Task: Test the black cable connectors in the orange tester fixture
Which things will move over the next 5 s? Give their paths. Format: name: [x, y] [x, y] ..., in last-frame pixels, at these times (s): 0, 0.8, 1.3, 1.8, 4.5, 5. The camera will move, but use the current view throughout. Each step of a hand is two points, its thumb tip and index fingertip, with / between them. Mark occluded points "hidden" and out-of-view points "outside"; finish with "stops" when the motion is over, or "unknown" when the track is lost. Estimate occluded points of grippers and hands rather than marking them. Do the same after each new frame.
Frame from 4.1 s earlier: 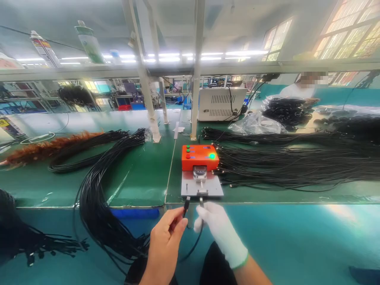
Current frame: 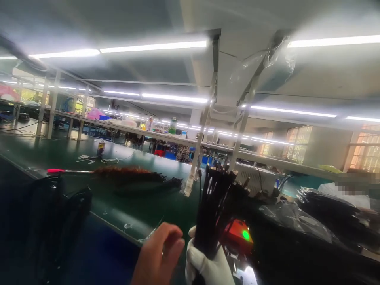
bundle of black cables: [211, 214] [241, 233] [246, 226] [255, 222] hidden [234, 249]
right hand: [189, 247]/[191, 237] [227, 237]/[224, 255] [239, 231]/[224, 238] [250, 236]/[239, 235] unknown

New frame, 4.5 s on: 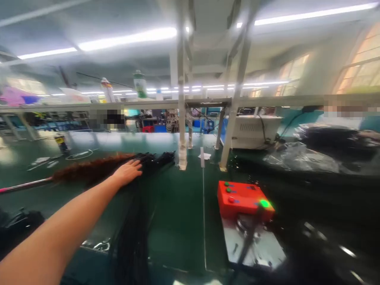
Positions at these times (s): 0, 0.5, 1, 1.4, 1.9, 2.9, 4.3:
bundle of black cables: hidden [266, 269] outside outside outside outside outside
left hand: [142, 175]/[145, 170] outside/[269, 284] unknown

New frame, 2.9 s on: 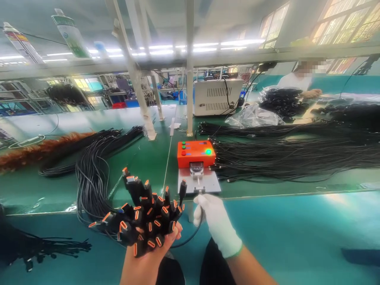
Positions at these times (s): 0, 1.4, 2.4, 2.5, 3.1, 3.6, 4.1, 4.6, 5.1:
bundle of black cables: [148, 222] [147, 213] [160, 204] [160, 203] [161, 205] [165, 205] [168, 202] [161, 203] [163, 205]
left hand: [174, 224]/[175, 230] [174, 217]/[173, 214] [181, 216]/[180, 214] [181, 217]/[179, 213] [181, 216]/[180, 211] [184, 217]/[184, 210] [187, 216]/[186, 205] [185, 215]/[183, 213] [184, 215]/[183, 212]
right hand: [199, 195]/[195, 202] [201, 200]/[197, 208] [199, 205]/[198, 212] [201, 223]/[204, 231] [203, 200]/[199, 208] [200, 193]/[196, 200] [201, 202]/[199, 210] [203, 200]/[198, 207] [199, 196]/[196, 201]

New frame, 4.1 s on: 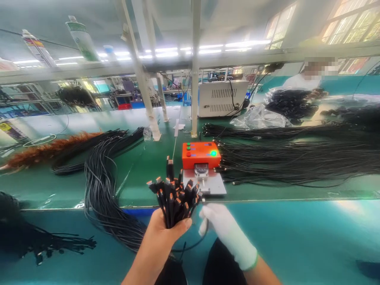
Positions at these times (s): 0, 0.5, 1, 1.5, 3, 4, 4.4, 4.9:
bundle of black cables: [174, 203] [167, 203] [169, 205] [171, 202] [168, 207] [164, 202] [168, 204] [171, 202]
left hand: [193, 217]/[191, 205] [191, 215]/[189, 214] [189, 216]/[189, 213] [191, 216]/[188, 212] [186, 218]/[183, 201] [184, 212]/[184, 211] [187, 212]/[182, 193] [189, 211]/[182, 191]
right hand: [205, 204]/[204, 212] [209, 201]/[203, 208] [204, 197]/[200, 202] [204, 199]/[200, 206] [201, 195]/[203, 201] [207, 200]/[205, 210] [204, 196]/[204, 204] [204, 194]/[202, 203]

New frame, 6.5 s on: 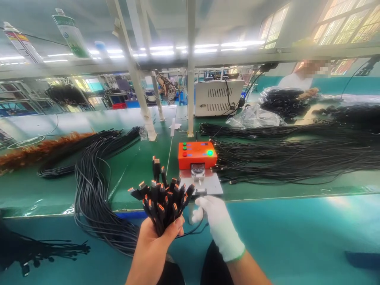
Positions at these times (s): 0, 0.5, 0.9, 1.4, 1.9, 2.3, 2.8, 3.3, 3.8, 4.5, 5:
bundle of black cables: [163, 207] [168, 203] [159, 205] [169, 204] [170, 205] [174, 200] [180, 202] [168, 201] [167, 201] [177, 205] [162, 205]
left hand: [183, 217]/[183, 217] [183, 217]/[182, 223] [183, 215]/[180, 209] [189, 213]/[186, 212] [186, 214]/[182, 202] [188, 218]/[188, 213] [192, 222]/[191, 207] [183, 213]/[180, 219] [182, 212]/[182, 214] [189, 222]/[189, 219] [180, 216]/[177, 211]
right hand: [199, 198]/[198, 205] [205, 207]/[207, 209] [200, 203]/[193, 211] [200, 197]/[198, 205] [200, 195]/[197, 205] [204, 205]/[203, 210] [202, 205]/[194, 201] [201, 202]/[198, 209] [200, 197]/[198, 210] [206, 206]/[198, 200] [200, 201]/[198, 208]

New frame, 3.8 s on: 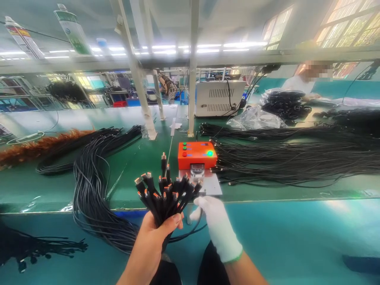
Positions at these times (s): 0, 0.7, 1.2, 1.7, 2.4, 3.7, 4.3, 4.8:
bundle of black cables: [166, 201] [176, 205] [160, 205] [159, 205] [172, 205] [160, 202] [154, 203] [154, 205]
left hand: [181, 212]/[180, 214] [187, 223]/[187, 220] [178, 216]/[175, 211] [179, 215]/[176, 208] [184, 222]/[184, 220] [178, 212]/[179, 211] [176, 214]/[179, 210] [174, 213]/[177, 208]
right hand: [198, 197]/[196, 211] [205, 207]/[197, 201] [199, 202]/[197, 209] [198, 197]/[195, 205] [201, 210]/[195, 201] [200, 206]/[199, 217] [203, 202]/[198, 208] [199, 198]/[196, 203]

